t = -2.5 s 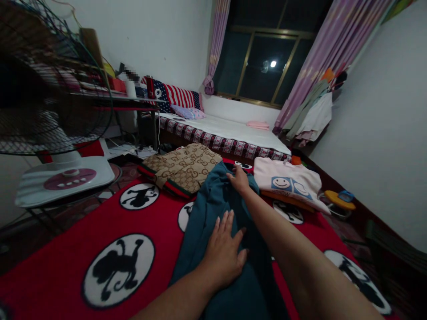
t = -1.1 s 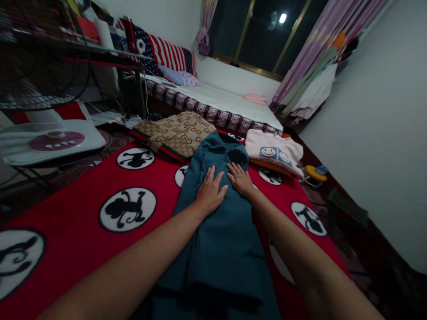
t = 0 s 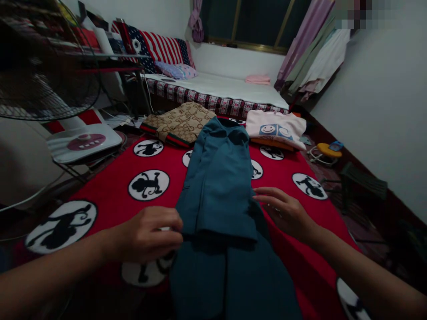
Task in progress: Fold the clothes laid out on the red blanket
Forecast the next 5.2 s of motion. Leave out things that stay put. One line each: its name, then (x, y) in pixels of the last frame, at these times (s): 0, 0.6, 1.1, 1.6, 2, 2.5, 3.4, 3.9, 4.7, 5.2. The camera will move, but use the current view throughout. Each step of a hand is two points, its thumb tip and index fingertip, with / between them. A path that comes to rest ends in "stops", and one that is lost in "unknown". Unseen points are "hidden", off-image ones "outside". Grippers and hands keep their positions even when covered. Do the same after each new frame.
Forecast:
teal blazer: (225, 218) (225, 218) (222, 202) (218, 161) (221, 172) (218, 186) (216, 185) (221, 188) (220, 188) (224, 190)
left hand: (175, 239)/(183, 244) (161, 204)/(182, 196) (193, 208)/(207, 206) unknown
right hand: (265, 206)/(252, 199) (262, 201)/(242, 193) (245, 224)/(229, 215) (244, 155)/(242, 157) (245, 184)/(242, 178) (235, 150)/(238, 138) (241, 148)/(240, 145) (260, 149)/(261, 145) (231, 152)/(232, 146) (243, 151)/(246, 144)

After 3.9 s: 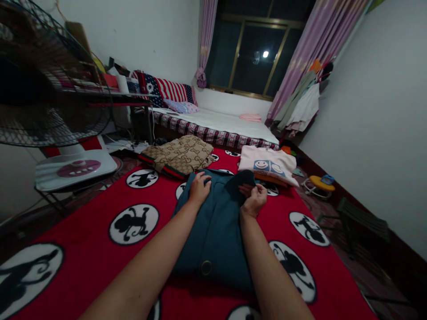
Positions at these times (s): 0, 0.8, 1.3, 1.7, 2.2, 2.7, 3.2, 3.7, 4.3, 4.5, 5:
teal blazer: (215, 228) (214, 228) (218, 230) (214, 229) (212, 232) (212, 230) (212, 230) (211, 226) (214, 215) (214, 223) (213, 236)
left hand: (209, 181)/(213, 179) (210, 180)/(211, 174) (218, 195)/(222, 191) (220, 195)/(221, 185) (209, 188)/(212, 180) (211, 188)/(208, 182) (212, 186)/(213, 187) (198, 217)/(204, 204) (169, 245)/(199, 234) (162, 264)/(198, 249) (189, 202)/(189, 188)
right hand: (254, 186)/(255, 182) (226, 187)/(227, 181) (238, 186)/(240, 178) (228, 192)/(229, 180) (215, 199)/(217, 184) (216, 196)/(218, 194) (216, 197)/(217, 188) (218, 212)/(217, 199) (244, 256)/(220, 237) (248, 272)/(219, 251) (239, 206)/(237, 194)

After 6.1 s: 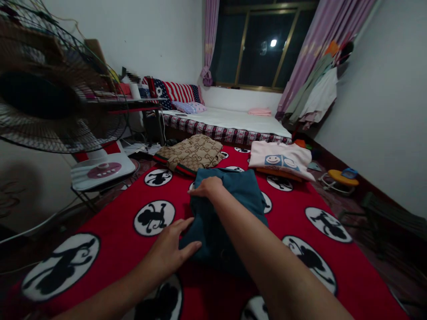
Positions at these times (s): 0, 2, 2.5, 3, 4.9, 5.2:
teal blazer: (228, 218) (270, 227) (271, 223) (269, 250) (262, 247) (262, 246)
left hand: (200, 242)/(199, 221) (257, 253)/(266, 237) (228, 228)/(250, 223) (240, 229)/(243, 226) (285, 292)/(290, 282) outside
right hand: (189, 192)/(201, 188) (305, 202)/(297, 208) (298, 224)/(308, 206) (311, 228)/(301, 214) (302, 208)/(306, 209) (302, 210)/(304, 209)

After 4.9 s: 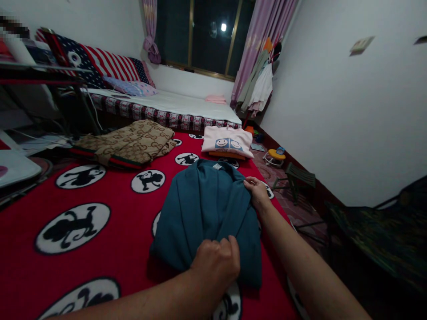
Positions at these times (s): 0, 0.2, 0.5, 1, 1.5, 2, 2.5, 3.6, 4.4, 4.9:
left hand: (224, 250)/(230, 240) (235, 279)/(239, 266) (247, 227)/(246, 205) (228, 206)/(229, 208) (196, 174)/(193, 164) (212, 170)/(213, 164) (220, 186)/(222, 177) (199, 167)/(195, 158) (214, 179)/(212, 167) (214, 182)/(211, 172)
right hand: (241, 179)/(245, 180) (242, 182)/(244, 180) (244, 180)/(240, 175) (230, 183)/(230, 178) (234, 183)/(240, 173) (238, 176)/(240, 168) (222, 183)/(221, 173) (232, 182)/(234, 173) (224, 186)/(226, 175) (225, 188)/(228, 176)

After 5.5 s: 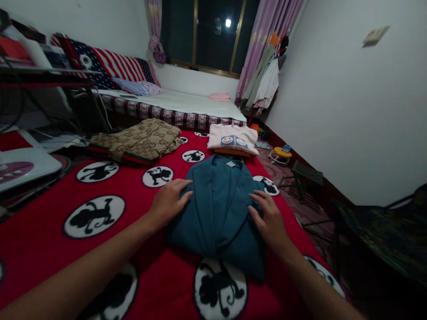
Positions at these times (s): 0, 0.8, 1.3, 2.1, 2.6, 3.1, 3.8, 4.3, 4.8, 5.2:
teal blazer: (219, 212) (219, 213) (231, 202) (252, 131) (240, 117) (236, 133) (236, 135) (230, 134) (227, 133) (227, 133)
left hand: (194, 192)/(195, 183) (188, 207)/(180, 191) (256, 264)/(263, 224) (193, 181)/(198, 181) stops
right hand: (250, 205)/(247, 194) (255, 210)/(263, 197) (212, 197)/(225, 184) (259, 113)/(263, 111) (237, 113)/(238, 110) (237, 125)/(238, 124) (246, 126)/(247, 122) (241, 115)/(241, 113) (224, 114)/(229, 111) (211, 136)/(211, 135)

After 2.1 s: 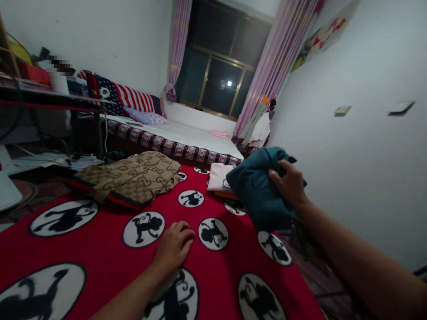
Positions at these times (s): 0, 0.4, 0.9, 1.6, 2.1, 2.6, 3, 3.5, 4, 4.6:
teal blazer: (264, 187) (244, 162) (238, 176) (238, 178) (233, 178) (229, 176) (230, 176) (236, 182) stops
brown monogram-patterned garment: (130, 178) (130, 178) (130, 178) (130, 178) (130, 178) (130, 178) (130, 178) (130, 178) (130, 178) (140, 177)
left hand: (189, 238)/(195, 238) (189, 239)/(194, 240) (189, 239)/(193, 240) (189, 239)/(194, 241) (189, 238)/(194, 241) (188, 238)/(194, 241) (189, 239)/(195, 241) (188, 232)/(193, 231) (180, 231)/(187, 225) (124, 177)/(116, 170)
right hand: (270, 169)/(274, 167) (241, 158)/(241, 155) (240, 169)/(240, 167) (248, 171)/(249, 166) (245, 161)/(245, 158) (228, 157)/(232, 154) (213, 177)/(213, 176) (210, 192)/(215, 183) (194, 231)/(195, 222) (199, 228)/(195, 227)

